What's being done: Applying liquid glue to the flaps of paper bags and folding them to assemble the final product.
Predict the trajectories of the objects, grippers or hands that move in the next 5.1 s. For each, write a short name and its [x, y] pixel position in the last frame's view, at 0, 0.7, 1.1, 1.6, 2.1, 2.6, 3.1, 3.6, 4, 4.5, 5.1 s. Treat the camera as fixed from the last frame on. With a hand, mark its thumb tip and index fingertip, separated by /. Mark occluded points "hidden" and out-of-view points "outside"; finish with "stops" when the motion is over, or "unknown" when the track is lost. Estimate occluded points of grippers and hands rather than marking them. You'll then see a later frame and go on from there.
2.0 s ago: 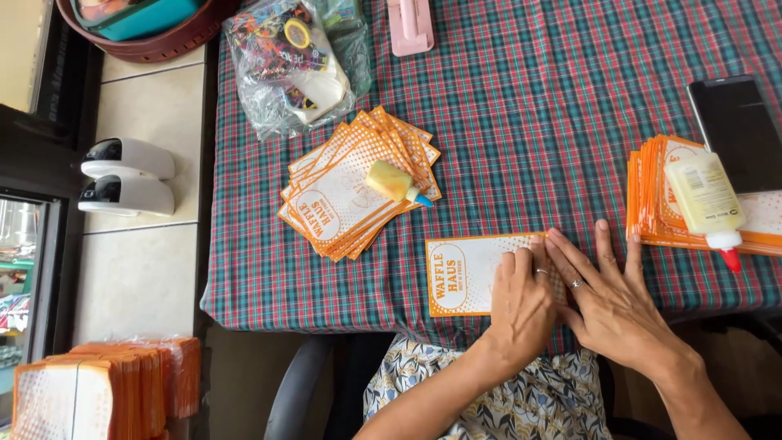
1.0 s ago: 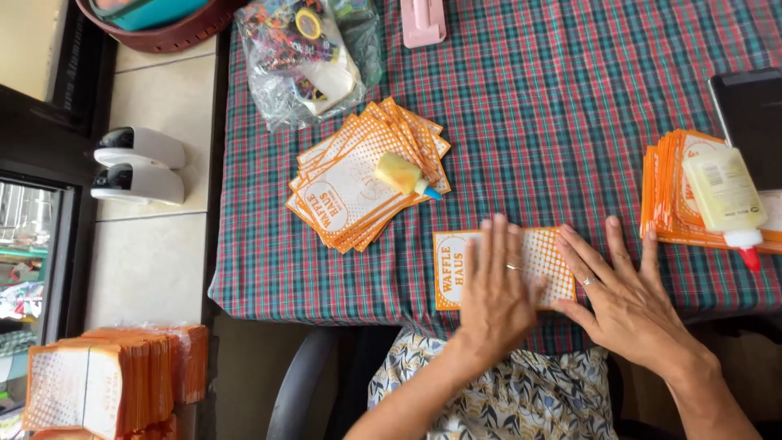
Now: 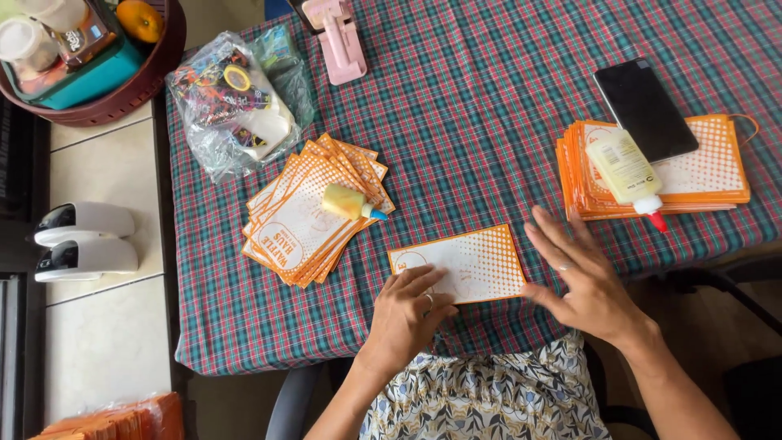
orange and white Waffle Haus paper bag: [458, 268] [445, 262] [436, 255] [440, 243] [438, 234] [440, 242] [440, 237] [441, 219] [440, 218] [434, 215] [441, 219]
large glue bottle with red tip: [626, 171] [638, 176] [617, 207] [559, 206] [546, 195] [554, 240] [543, 206] [573, 250] [568, 268] [450, 286] [621, 196]
left hand: [455, 308]/[453, 301] [410, 228]/[415, 226] [460, 273]/[473, 267] [468, 244]/[457, 244] [478, 270]/[466, 210] [487, 296]/[466, 209] [486, 295]/[469, 209] [487, 279]/[468, 211] [477, 270]/[469, 213] [447, 207]/[464, 229] [463, 201]/[442, 161]
right hand: [518, 291]/[531, 227] [628, 194]/[642, 171] [608, 222]/[613, 186] [548, 223]/[565, 202] [533, 209]/[558, 184] [543, 255]/[557, 227] [531, 219]/[549, 202] [562, 263]/[577, 233] [556, 281]/[579, 265] [440, 297]/[452, 275] [628, 192]/[657, 171]

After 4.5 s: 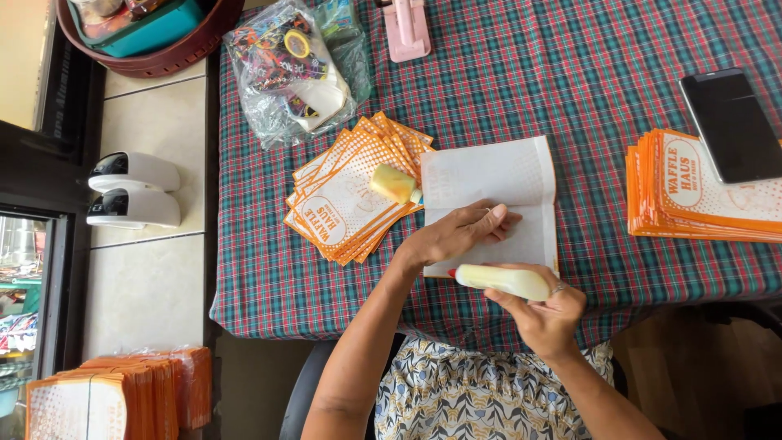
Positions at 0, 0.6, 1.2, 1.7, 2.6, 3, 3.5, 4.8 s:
orange and white Waffle Haus paper bag: [489, 207] [498, 212] [497, 236] [492, 236] [491, 234] [492, 235] [489, 234] [515, 319]
large glue bottle with red tip: [501, 281] [698, 211] [697, 188] stops
left hand: [508, 200]/[516, 225] [525, 195]/[508, 152] [488, 276]/[493, 263] [459, 274]/[475, 268] [475, 284]/[472, 261] [477, 273]/[469, 257] [450, 227]/[460, 195] [483, 319]/[497, 302]
right hand: [484, 291]/[500, 271] [705, 208]/[743, 189] [615, 229]/[618, 220] [548, 276]/[538, 275] [538, 275]/[539, 269] [533, 278]/[546, 199] [535, 279]/[543, 201] [394, 211]/[415, 206]

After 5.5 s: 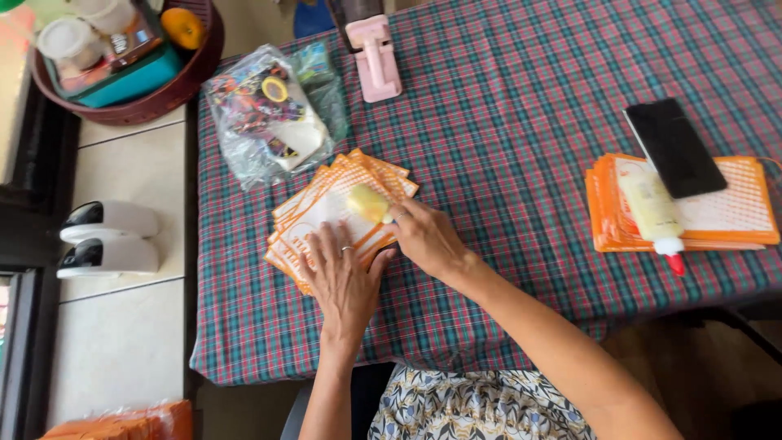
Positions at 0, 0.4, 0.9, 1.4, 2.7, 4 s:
orange and white Waffle Haus paper bag: [692, 200] [692, 200] [692, 200] [686, 205] [677, 234] [537, 275]
large glue bottle with red tip: [653, 209] [664, 221] [745, 222] outside [735, 213] [663, 207]
left hand: [395, 255]/[340, 229] [482, 248]/[481, 229] [628, 230]/[637, 218] [645, 238]/[620, 233] [596, 251]/[611, 249] [477, 286]/[472, 252]
right hand: [386, 227]/[389, 215] [583, 199]/[615, 174] [742, 231]/[765, 216] outside [721, 229]/[762, 208] [592, 281]/[549, 273]

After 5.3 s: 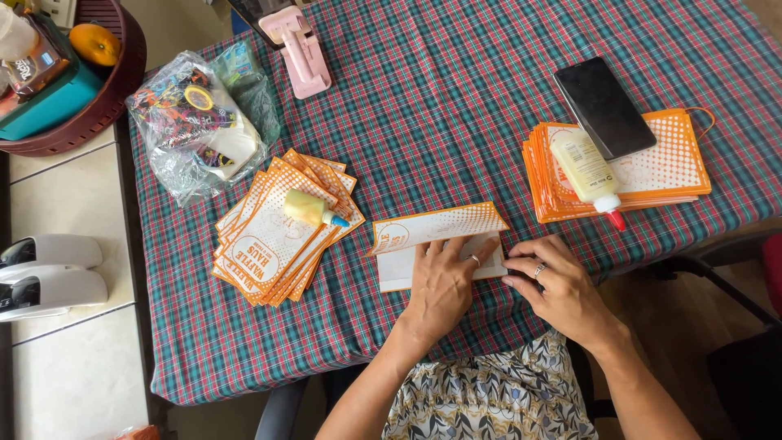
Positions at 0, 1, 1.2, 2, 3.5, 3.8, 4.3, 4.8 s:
orange and white Waffle Haus paper bag: [440, 247] [436, 251] [437, 251] [436, 239] [435, 230] [436, 226] [438, 221] [436, 213]
large glue bottle with red tip: [585, 169] [585, 169] [585, 169] [584, 177] [562, 254] [587, 251] [545, 269] [440, 284]
left hand: [461, 259]/[491, 245] [488, 291]/[491, 246] [488, 291]/[490, 246] [474, 260]/[459, 221] [483, 296]/[460, 209] [478, 276]/[459, 213] [455, 267]/[462, 220] [443, 228]/[458, 229]
right hand: [509, 276]/[503, 265] [505, 282]/[506, 262] [502, 280]/[507, 260] [581, 196]/[601, 167] [552, 272]/[559, 252] [579, 267]/[592, 239] [533, 283]/[545, 268] [424, 298]/[432, 276]

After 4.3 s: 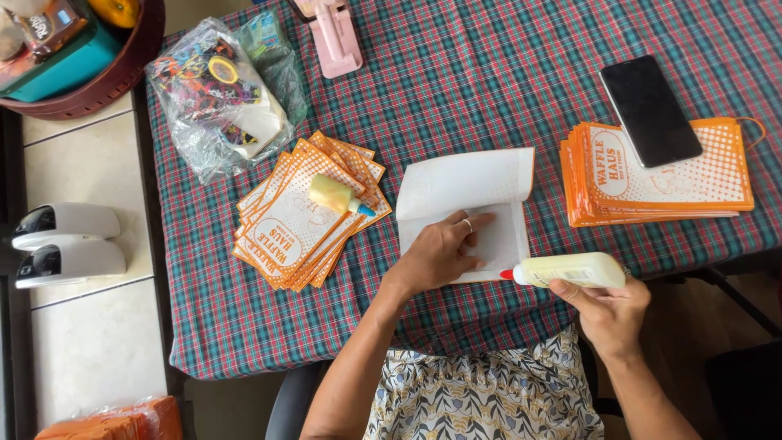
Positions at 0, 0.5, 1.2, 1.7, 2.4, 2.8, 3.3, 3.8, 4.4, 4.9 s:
orange and white Waffle Haus paper bag: [464, 215] [464, 208] [465, 219] [473, 241] [468, 240] [469, 237] [468, 236] [468, 236] [469, 235] [476, 246]
large glue bottle with red tip: [571, 271] [468, 281] [614, 178] [623, 171] stops
left hand: [478, 263]/[490, 217] [471, 224]/[485, 225] [502, 227]/[458, 137] [491, 274]/[468, 213] [427, 283]/[436, 272] [423, 277]/[434, 261] [429, 274]/[433, 255] [429, 277]/[432, 253] [412, 281]/[416, 244] [423, 272]/[426, 260]
right hand: [557, 284]/[570, 271] [449, 294]/[459, 272] [625, 171]/[644, 150] [606, 182]/[606, 172] [528, 277]/[519, 269] [528, 273]/[518, 264] [526, 272]/[517, 263] [527, 274]/[517, 264] [527, 275]/[516, 264] [535, 285]/[543, 257]

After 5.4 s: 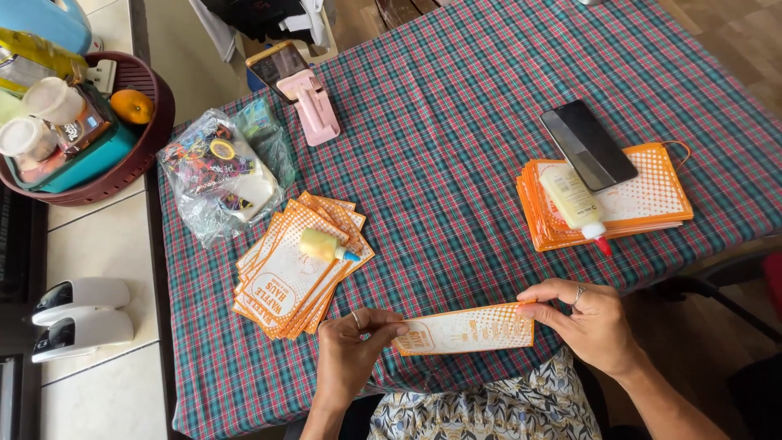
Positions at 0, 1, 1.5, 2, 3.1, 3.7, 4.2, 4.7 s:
orange and white Waffle Haus paper bag: [464, 330] [445, 298] [445, 301] [444, 302] [442, 300] [444, 304] [287, 313] [278, 264]
small yellow glue bottle with blue tip: [324, 246] [324, 246] [324, 246] [324, 246] [324, 246] [324, 246] [324, 246] [348, 208]
left hand: [402, 328]/[400, 323] [415, 361]/[414, 339] [413, 359]/[412, 341] [488, 305]/[486, 289] [469, 322]/[406, 275] [459, 363]/[419, 286] [254, 354]/[240, 325] [256, 303]/[266, 267]
right hand: [524, 314]/[524, 297] [515, 332]/[505, 316] [497, 327]/[483, 272] [497, 320]/[474, 260] [490, 313]/[478, 258] [485, 315]/[482, 256] [360, 257]/[361, 244] [368, 232]/[376, 225]

